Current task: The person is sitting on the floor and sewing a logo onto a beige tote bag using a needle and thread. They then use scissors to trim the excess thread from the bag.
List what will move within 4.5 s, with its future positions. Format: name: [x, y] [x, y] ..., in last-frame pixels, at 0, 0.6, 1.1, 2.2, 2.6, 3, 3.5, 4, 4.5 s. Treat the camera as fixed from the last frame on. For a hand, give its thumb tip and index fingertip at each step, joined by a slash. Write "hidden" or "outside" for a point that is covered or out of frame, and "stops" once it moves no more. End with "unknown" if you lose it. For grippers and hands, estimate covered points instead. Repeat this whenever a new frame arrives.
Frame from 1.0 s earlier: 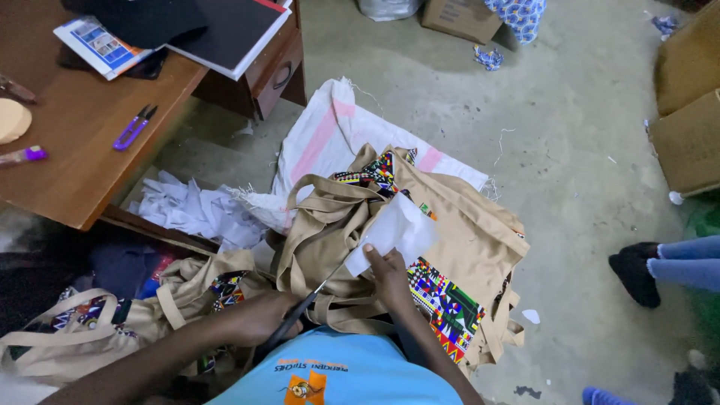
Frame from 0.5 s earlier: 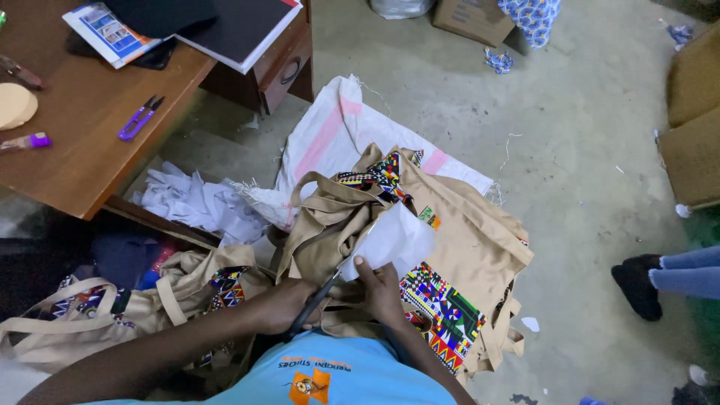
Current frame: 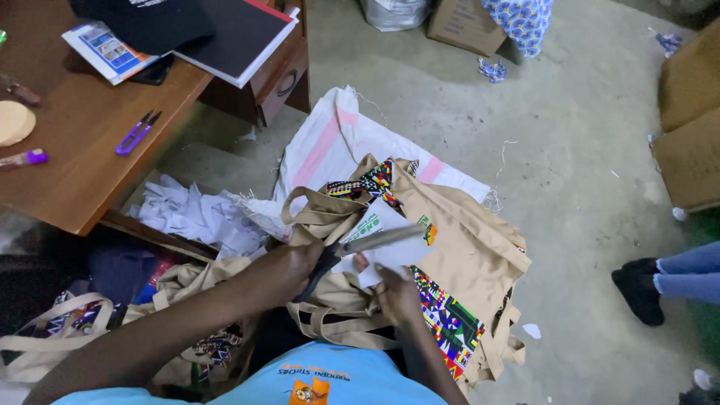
large black-handled scissors: [342, 250] [414, 184] [387, 197] [378, 205] [331, 154] [291, 147] [347, 278] [362, 268] [363, 258]
beige tote bag with patterned trim and white logo backing: [347, 264] [363, 259] [393, 250] [389, 237] [382, 240] [381, 243] [379, 238] [383, 243] [372, 235]
left hand: [310, 279]/[319, 260] [410, 206]/[409, 179] [393, 229]/[383, 207] [390, 253]/[372, 214] [348, 178]/[333, 154] [298, 166]/[280, 147] [325, 312]/[334, 297] [333, 304]/[352, 270] [343, 296]/[340, 294]
right hand: [371, 262]/[367, 272] [390, 280]/[394, 283] [424, 252]/[418, 250] [404, 239]/[417, 270] [396, 266]/[401, 277] [418, 248]/[411, 255] [427, 229]/[421, 233] [418, 236]/[417, 246] [373, 256]/[386, 288]

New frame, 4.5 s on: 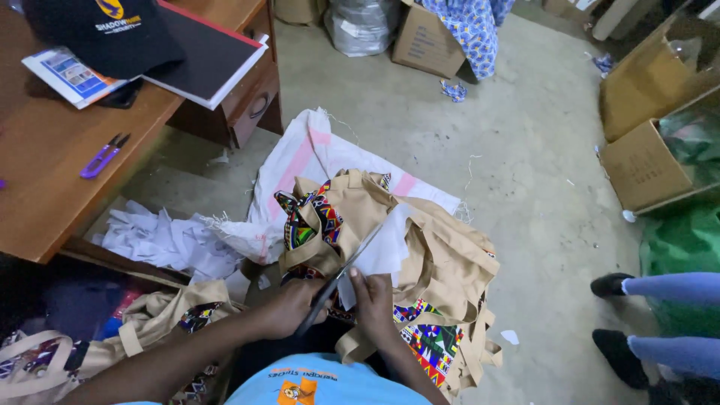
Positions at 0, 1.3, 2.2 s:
large black-handled scissors: [341, 273] [339, 285] [356, 277]
beige tote bag with patterned trim and white logo backing: [349, 250] [371, 250] [368, 247]
left hand: [323, 313]/[319, 311] [307, 318]/[323, 293] [326, 307]/[329, 298]
right hand: [350, 270]/[365, 301] [414, 267]/[420, 245] [398, 283]/[400, 270]

